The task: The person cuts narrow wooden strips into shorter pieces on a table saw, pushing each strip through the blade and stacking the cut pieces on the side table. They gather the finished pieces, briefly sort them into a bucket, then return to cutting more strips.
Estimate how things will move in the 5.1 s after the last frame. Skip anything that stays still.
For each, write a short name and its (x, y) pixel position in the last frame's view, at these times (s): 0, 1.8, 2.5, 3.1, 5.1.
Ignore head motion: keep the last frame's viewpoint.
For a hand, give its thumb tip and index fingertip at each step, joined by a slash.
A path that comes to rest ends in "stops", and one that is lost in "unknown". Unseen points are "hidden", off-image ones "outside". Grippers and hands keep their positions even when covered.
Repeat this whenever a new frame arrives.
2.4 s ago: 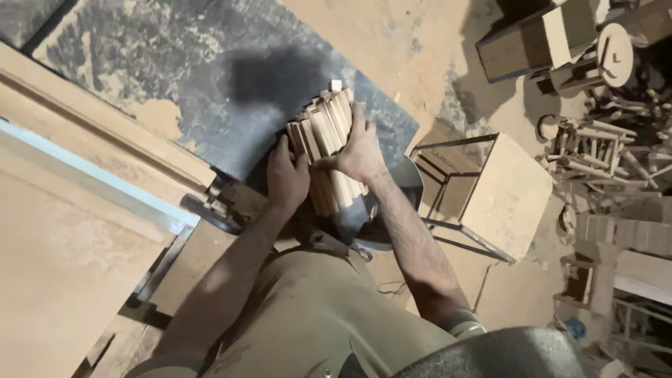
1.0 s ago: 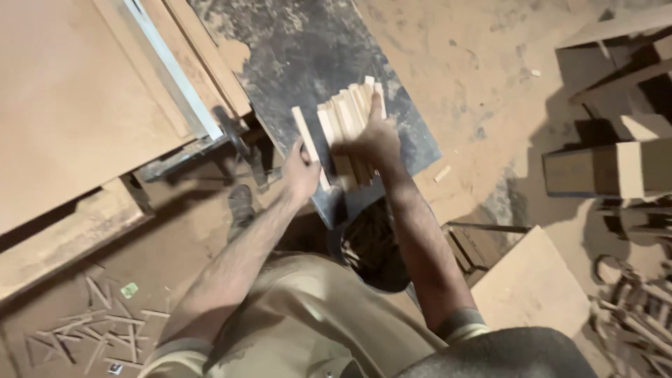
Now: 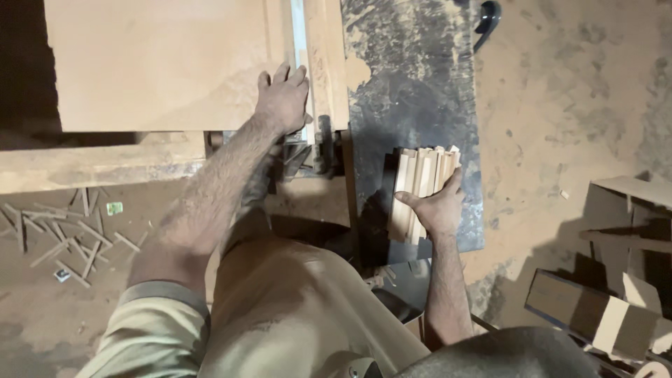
bundle of wooden strips: (422, 192) (412, 196) (409, 178) (414, 171) (409, 184)
narrow wooden strip: hidden hidden (379, 169) (295, 89) hidden
right hand: (397, 197)/(464, 168) (391, 206)/(459, 186) (387, 181)/(454, 154) (389, 171)/(455, 143) (390, 190)/(456, 168)

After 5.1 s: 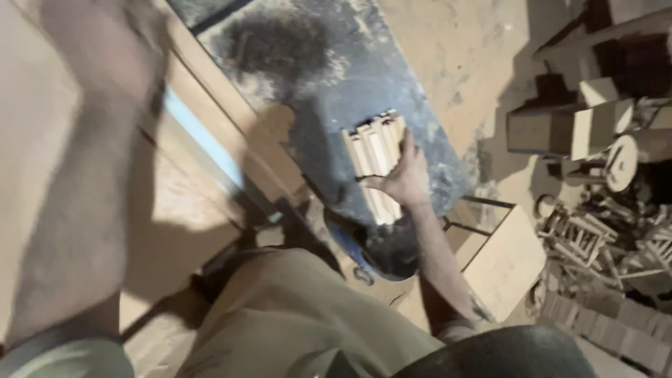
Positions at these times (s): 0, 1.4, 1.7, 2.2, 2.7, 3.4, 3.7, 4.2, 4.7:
bundle of wooden strips: (378, 168) (364, 152) (369, 144) (373, 142) (377, 148) (382, 154) (377, 159) (363, 155) (360, 149)
narrow wooden strip: hidden (323, 161) (211, 147) (225, 145) (194, 112) (132, 35) hidden hidden hidden
left hand: (162, 39)/(137, 8) (326, 184)/(310, 158) (214, 158)/(206, 153) (234, 160)/(199, 127) (207, 133)/(163, 87) (148, 64)/(90, 7) unknown
right hand: (365, 183)/(412, 129) (348, 162)/(390, 93) (346, 156)/(392, 93) (351, 154)/(396, 95) (357, 160)/(399, 102) (363, 168)/(407, 111) (358, 170)/(402, 114) (350, 166)/(398, 105) (338, 159)/(385, 95)

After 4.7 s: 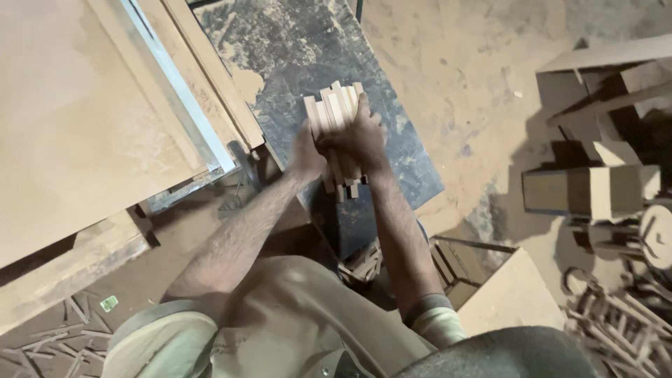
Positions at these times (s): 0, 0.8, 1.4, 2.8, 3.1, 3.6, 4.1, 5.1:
bundle of wooden strips: (341, 139) (332, 137) (337, 138) (330, 145) (339, 140) (343, 132) (348, 125) (354, 132)
narrow wooden strip: (317, 136) (203, 119) (206, 109) hidden hidden hidden hidden hidden
narrow wooden strip: hidden hidden hidden hidden (307, 156) (289, 133) (211, 119) (164, 35)
left hand: (319, 156)/(310, 117) (208, 130)/(187, 105) (221, 131)/(198, 97) outside (290, 139)/(287, 124) (290, 151)/(273, 113) (216, 125)/(208, 112) (174, 59)/(148, 13)
right hand: (319, 143)/(367, 93) (310, 148)/(352, 84) (315, 150)/(355, 89) (319, 160)/(363, 103) (321, 155)/(367, 97) (320, 142)/(364, 85) (325, 137)/(365, 80) (333, 148)/(371, 94)

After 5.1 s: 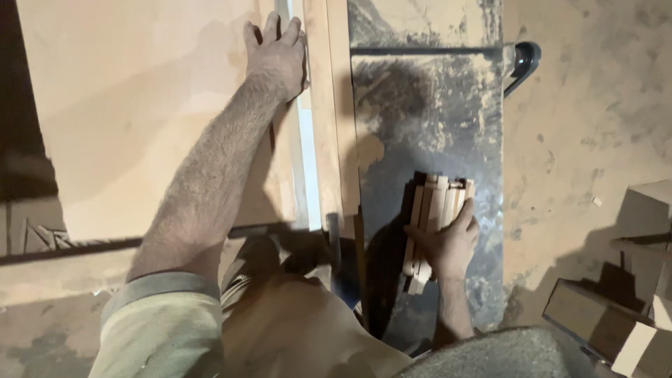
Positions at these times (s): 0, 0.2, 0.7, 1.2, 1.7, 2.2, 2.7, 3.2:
bundle of wooden strips: (437, 228) (437, 231) (436, 233) (435, 221) (421, 205) (429, 211) (425, 203) (426, 194)
narrow wooden strip: (304, 63) (300, 22) hidden hidden hidden hidden hidden hidden
narrow wooden strip: hidden hidden hidden hidden hidden (397, 188) (393, 189) (365, 219)
left hand: (301, 83)/(298, 31) (300, 46)/outside unknown
right hand: (409, 232)/(473, 201) (411, 230)/(476, 204) (412, 236)/(480, 211) (404, 232)/(480, 206) (420, 203)/(461, 183) (410, 216)/(478, 178) (404, 208)/(475, 173) (403, 193)/(475, 157)

